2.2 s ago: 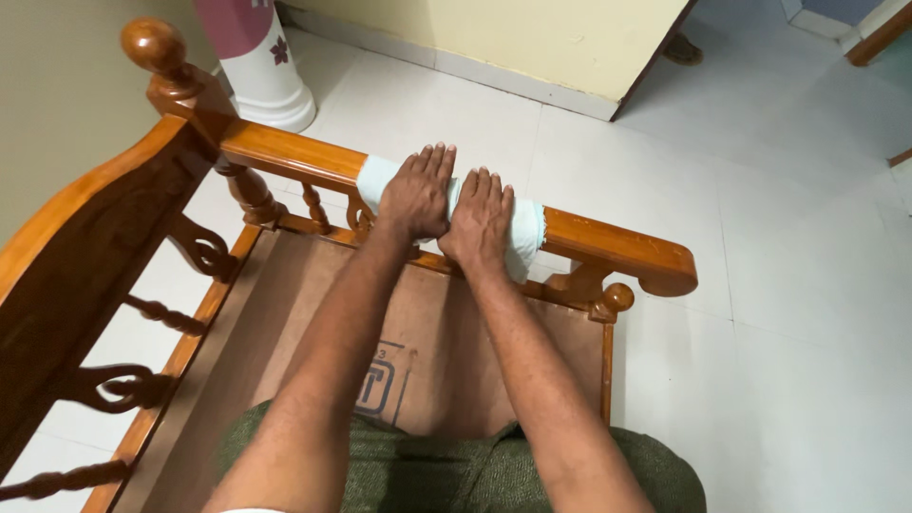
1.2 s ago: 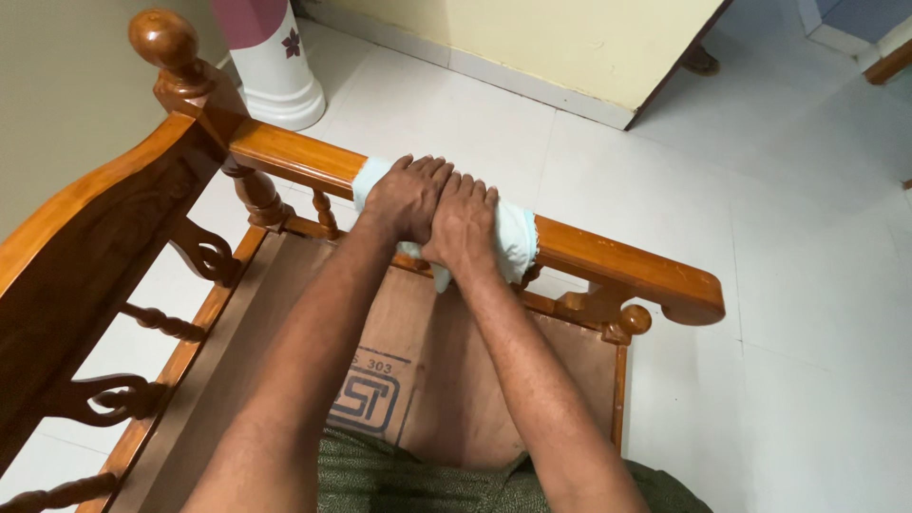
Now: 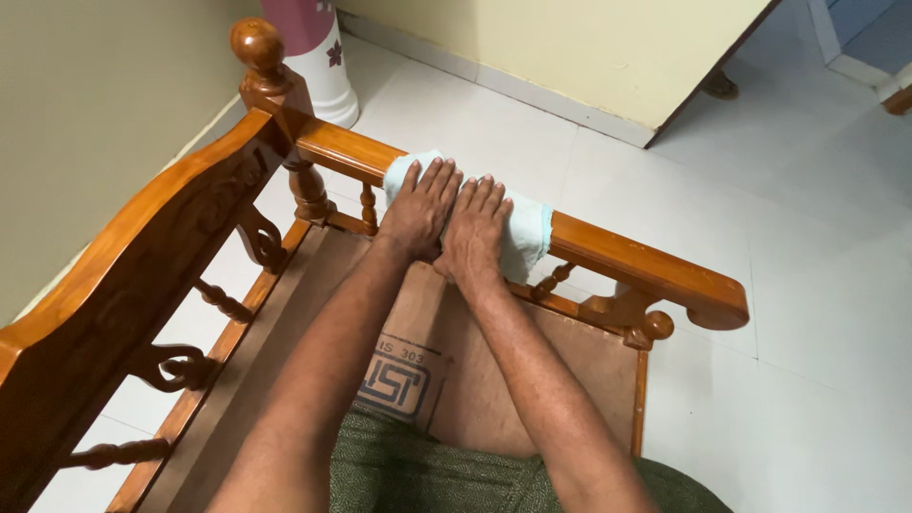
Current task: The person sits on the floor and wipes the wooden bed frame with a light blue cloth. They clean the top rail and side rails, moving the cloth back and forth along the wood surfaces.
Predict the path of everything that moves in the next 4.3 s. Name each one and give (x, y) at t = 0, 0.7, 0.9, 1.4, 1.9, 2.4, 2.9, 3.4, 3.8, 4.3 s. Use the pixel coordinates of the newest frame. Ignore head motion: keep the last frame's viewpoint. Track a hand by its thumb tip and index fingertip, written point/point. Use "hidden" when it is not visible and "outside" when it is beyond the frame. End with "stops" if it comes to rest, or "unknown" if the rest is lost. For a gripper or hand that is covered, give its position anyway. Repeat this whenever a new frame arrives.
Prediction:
light blue cloth: (467, 217) (404, 197) (400, 197) (432, 206) (668, 263) (682, 265) (672, 280) (679, 273) (683, 278) (719, 282)
left hand: (444, 236)/(458, 172) (350, 169)/(366, 135) (342, 170)/(353, 137) (417, 220)/(418, 161) (636, 289)/(662, 224) (659, 266)/(665, 246) (652, 277)/(655, 249) (662, 274)/(675, 238) (678, 284)/(713, 250) (685, 338)/(717, 321)
right hand: (442, 248)/(477, 181) (353, 201)/(378, 139) (349, 195)/(360, 147) (426, 210)/(444, 178) (658, 282)/(681, 243) (690, 265)/(697, 244) (684, 294)/(690, 259) (680, 283)/(701, 247) (716, 267)/(723, 245) (745, 310)/(757, 298)

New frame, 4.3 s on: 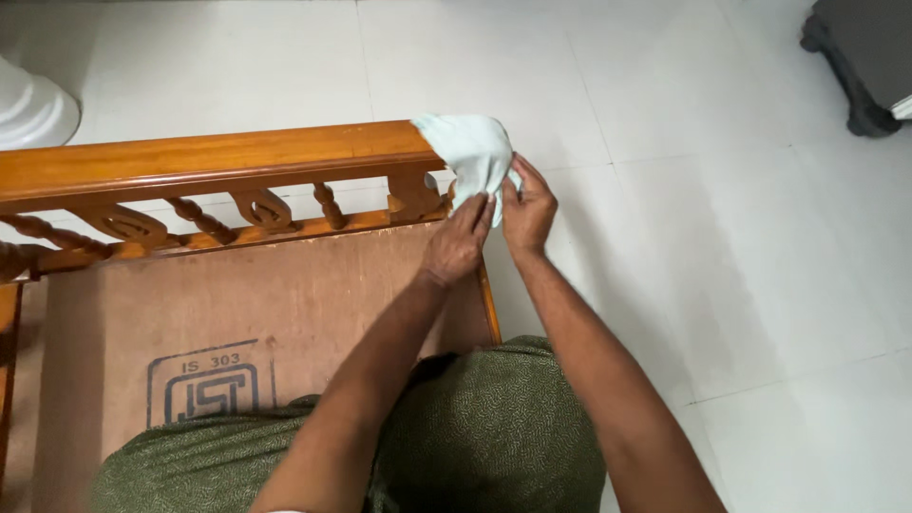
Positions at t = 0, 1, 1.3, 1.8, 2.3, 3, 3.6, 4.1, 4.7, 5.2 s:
light blue cloth: (475, 160) (471, 219) (463, 223) (413, 227) (413, 225) (439, 231) (444, 116) (443, 31) (392, 164) (411, 145)
left hand: (474, 227)/(490, 197) (477, 223)/(463, 201) (460, 213)/(464, 209) (374, 197)/(369, 197) (382, 184)/(382, 180) (410, 216)/(413, 213) (361, 26)/outside outside (337, 92)/(310, 78) (425, 168)/(404, 118)
right hand: (504, 177)/(509, 160) (471, 213)/(467, 193) (467, 218)/(461, 189) (444, 196)/(458, 175) (400, 188)/(423, 166) (467, 216)/(463, 201) (533, 26)/(533, 8) outside (417, 101)/(431, 110) (434, 163)/(445, 87)

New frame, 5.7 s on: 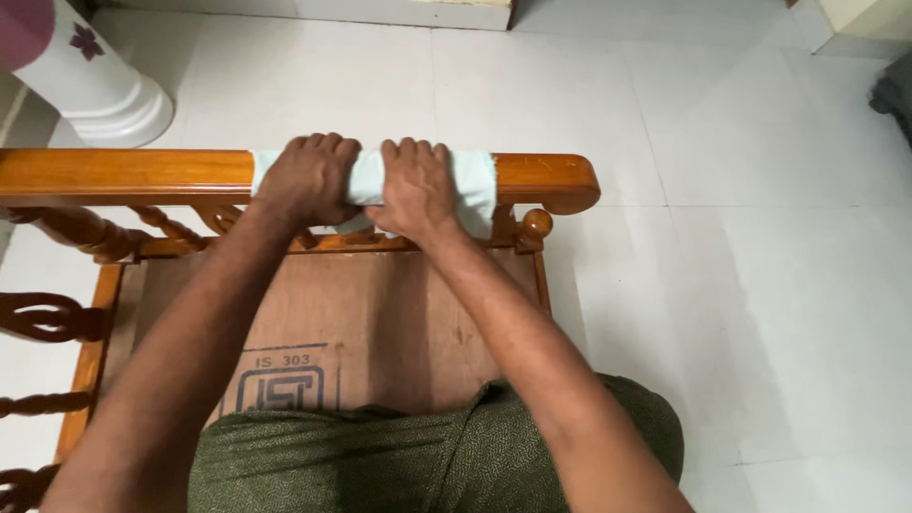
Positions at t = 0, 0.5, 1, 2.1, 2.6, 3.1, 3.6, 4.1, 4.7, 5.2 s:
light blue cloth: (373, 182) (475, 188) (512, 192) (499, 184) (512, 198) (496, 210) (511, 196) (436, 192) (429, 203) (408, 198)
left hand: (363, 208)/(351, 150) (461, 213)/(455, 161) (497, 207)/(501, 160) (477, 192)/(479, 152) (499, 200)/(493, 170) (480, 213)/(483, 177) (495, 217)/(498, 161) (413, 241)/(420, 156) (412, 226)/(402, 170) (389, 230)/(383, 153)
right hand: (375, 208)/(396, 159) (475, 219)/(496, 168) (513, 199)/(525, 161) (508, 208)/(518, 156) (537, 203)/(541, 167) (522, 226)/(532, 184) (520, 216)/(524, 162) (438, 254)/(474, 161) (424, 234)/(431, 193) (406, 252)/(413, 166)

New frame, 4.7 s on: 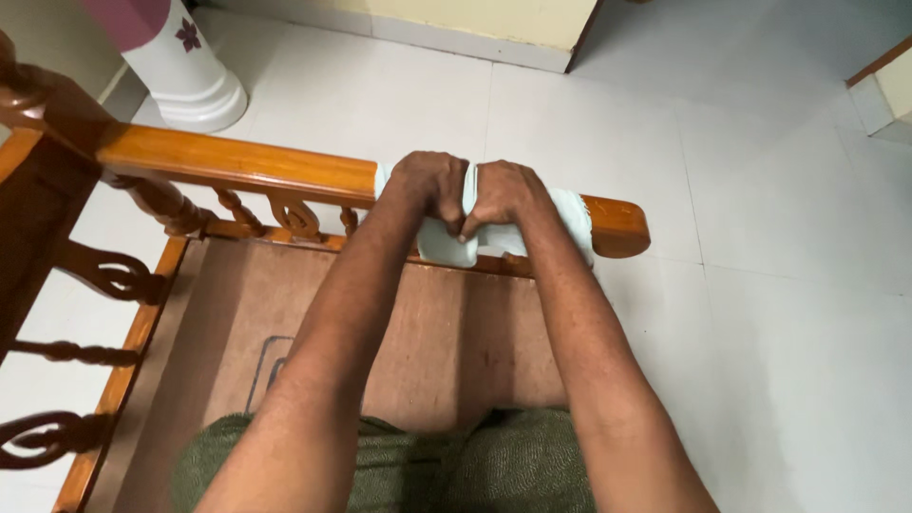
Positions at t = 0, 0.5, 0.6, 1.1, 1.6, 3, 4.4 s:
light blue cloth: (477, 214) (458, 207) (446, 201) (323, 205) (247, 200) (572, 217) (305, 201)
left hand: (460, 233)/(456, 179) (435, 235)/(441, 161) (420, 240)/(429, 168) (293, 204)/(282, 150) (173, 193)/(158, 150) (551, 234)/(559, 183) (266, 216)/(251, 162)
right hand: (469, 242)/(480, 204) (448, 258)/(468, 177) (426, 264)/(462, 177) (293, 235)/(302, 152) (164, 234)/(171, 153) (571, 235)/(582, 180) (279, 239)/(266, 139)

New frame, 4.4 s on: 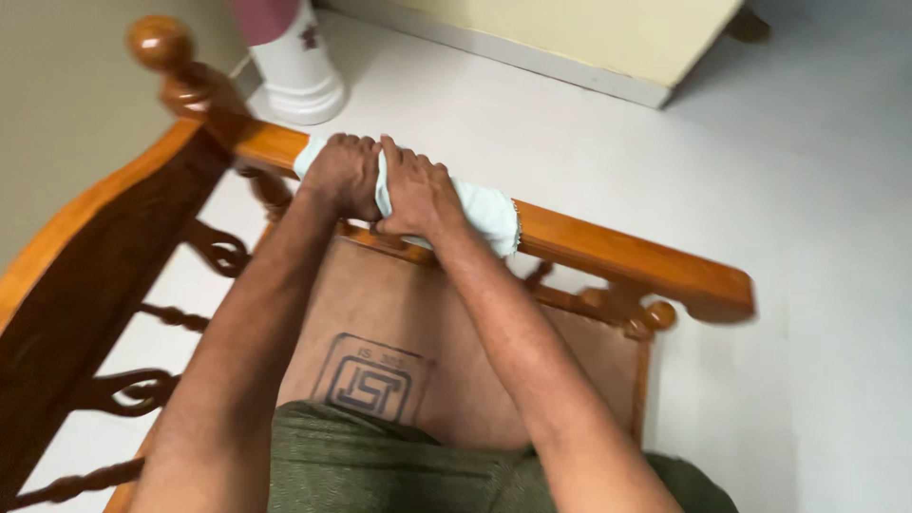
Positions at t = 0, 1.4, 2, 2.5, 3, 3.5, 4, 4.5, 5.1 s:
light blue cloth: (410, 197) (656, 244) (638, 283) (664, 249) (652, 266) (642, 262) (604, 239) (639, 249) (662, 267)
left hand: (372, 204)/(368, 152) (633, 260)/(646, 212) (635, 293)/(632, 261) (637, 284)/(658, 214) (638, 280)/(638, 225) (630, 278)/(651, 203) (563, 258)/(603, 195) (616, 284)/(649, 206) (669, 292)/(682, 248)
right hand: (382, 228)/(390, 135) (645, 274)/(682, 218) (655, 307)/(661, 258) (643, 294)/(691, 230) (652, 287)/(672, 244) (646, 291)/(659, 235) (563, 260)/(614, 202) (636, 285)/(672, 220) (676, 299)/(717, 245)

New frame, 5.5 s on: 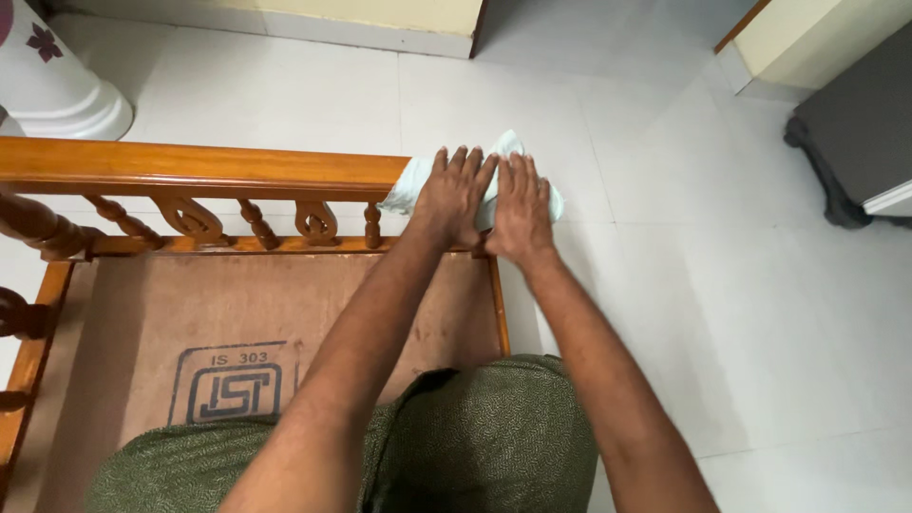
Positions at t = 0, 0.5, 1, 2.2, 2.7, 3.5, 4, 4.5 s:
light blue cloth: (477, 188) (444, 179) (441, 195) (199, 189) (122, 196) (453, 192) (471, 207) (476, 184)
left hand: (476, 241)/(489, 155) (433, 216)/(433, 142) (426, 202)/(420, 175) (165, 230)/(135, 141) (68, 224)/(15, 151) (445, 212)/(444, 147) (481, 214)/(473, 180) (476, 232)/(484, 159)
right hand: (485, 238)/(507, 159) (452, 213)/(459, 146) (442, 216)/(446, 172) (168, 250)/(152, 146) (82, 261)/(29, 152) (447, 226)/(457, 151) (486, 235)/(501, 175) (485, 228)/(512, 163)

